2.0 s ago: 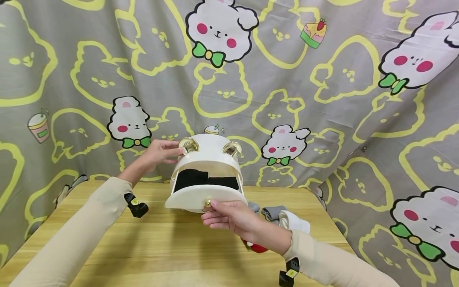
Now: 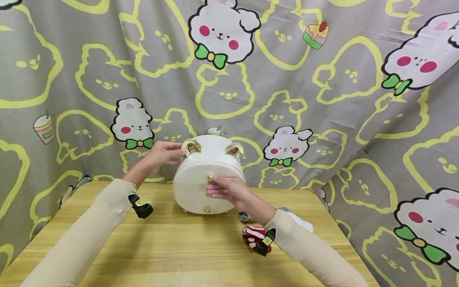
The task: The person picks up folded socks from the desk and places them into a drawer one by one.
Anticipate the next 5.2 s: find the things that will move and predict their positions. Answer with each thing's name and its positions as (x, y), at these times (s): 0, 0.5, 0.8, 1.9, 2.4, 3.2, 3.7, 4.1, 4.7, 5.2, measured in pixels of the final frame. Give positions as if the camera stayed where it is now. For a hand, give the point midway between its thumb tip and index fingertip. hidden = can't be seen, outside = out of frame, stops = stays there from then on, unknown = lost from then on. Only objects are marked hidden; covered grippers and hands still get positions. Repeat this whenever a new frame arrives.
white rectangular drawer with gold knob: (204, 193) (204, 193) (204, 193) (207, 193) (207, 193) (208, 199) (208, 204) (208, 209) (208, 214) (208, 216)
right hand: (209, 181) (210, 180) (210, 182) (209, 197) (207, 196) (208, 204) (206, 213) (206, 218) (207, 224) (207, 228)

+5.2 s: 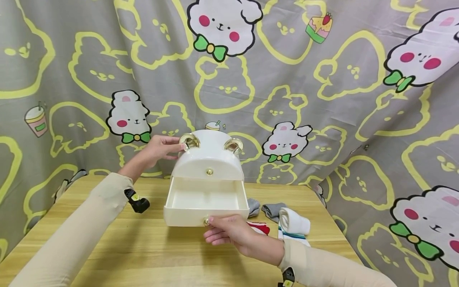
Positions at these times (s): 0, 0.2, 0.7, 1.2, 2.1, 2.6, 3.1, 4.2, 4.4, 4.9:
right hand: (205, 224) (205, 225) (206, 227) (237, 194) (254, 215) (255, 224) (256, 229) (257, 232) (258, 229) (260, 219)

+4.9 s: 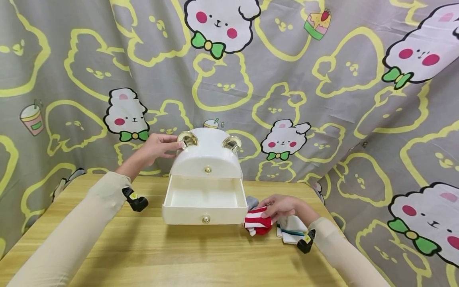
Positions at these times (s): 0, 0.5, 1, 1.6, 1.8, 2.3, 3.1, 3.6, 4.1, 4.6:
red and white folded socks: (257, 221) (262, 207) (264, 194) (254, 183) (246, 181) (227, 186) (204, 193) (195, 197) (189, 197) (189, 198)
right hand: (259, 217) (265, 201) (268, 187) (260, 176) (253, 174) (233, 178) (209, 188) (199, 192) (196, 194) (196, 195)

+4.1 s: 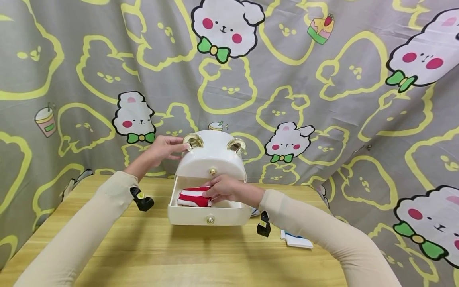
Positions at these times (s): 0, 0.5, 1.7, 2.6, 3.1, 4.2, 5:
right hand: (201, 195) (201, 196) (204, 198) (225, 187) (256, 173) (280, 186) (299, 207)

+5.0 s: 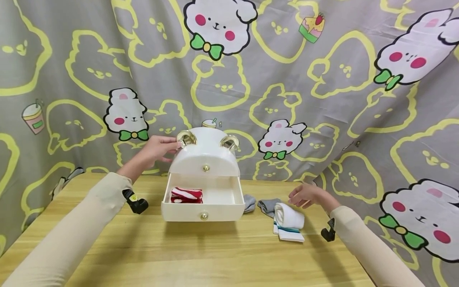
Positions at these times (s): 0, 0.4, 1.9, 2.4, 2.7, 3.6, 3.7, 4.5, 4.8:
white folded socks with teal stripe: (288, 221) (289, 220) (288, 225) (286, 225) (286, 224) (282, 192) (279, 186) (244, 173) (233, 179)
right hand: (291, 202) (293, 212) (293, 227) (289, 228) (289, 224) (287, 188) (285, 182) (255, 171) (243, 175)

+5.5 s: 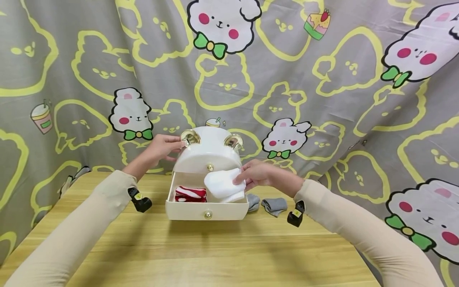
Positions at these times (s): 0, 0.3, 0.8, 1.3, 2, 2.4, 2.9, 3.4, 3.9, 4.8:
white folded socks with teal stripe: (224, 185) (221, 188) (216, 190) (216, 191) (215, 191) (218, 191) stops
right hand: (236, 183) (232, 186) (228, 188) (229, 191) (230, 192) (231, 193) (232, 191) (232, 186) (224, 185) (206, 223)

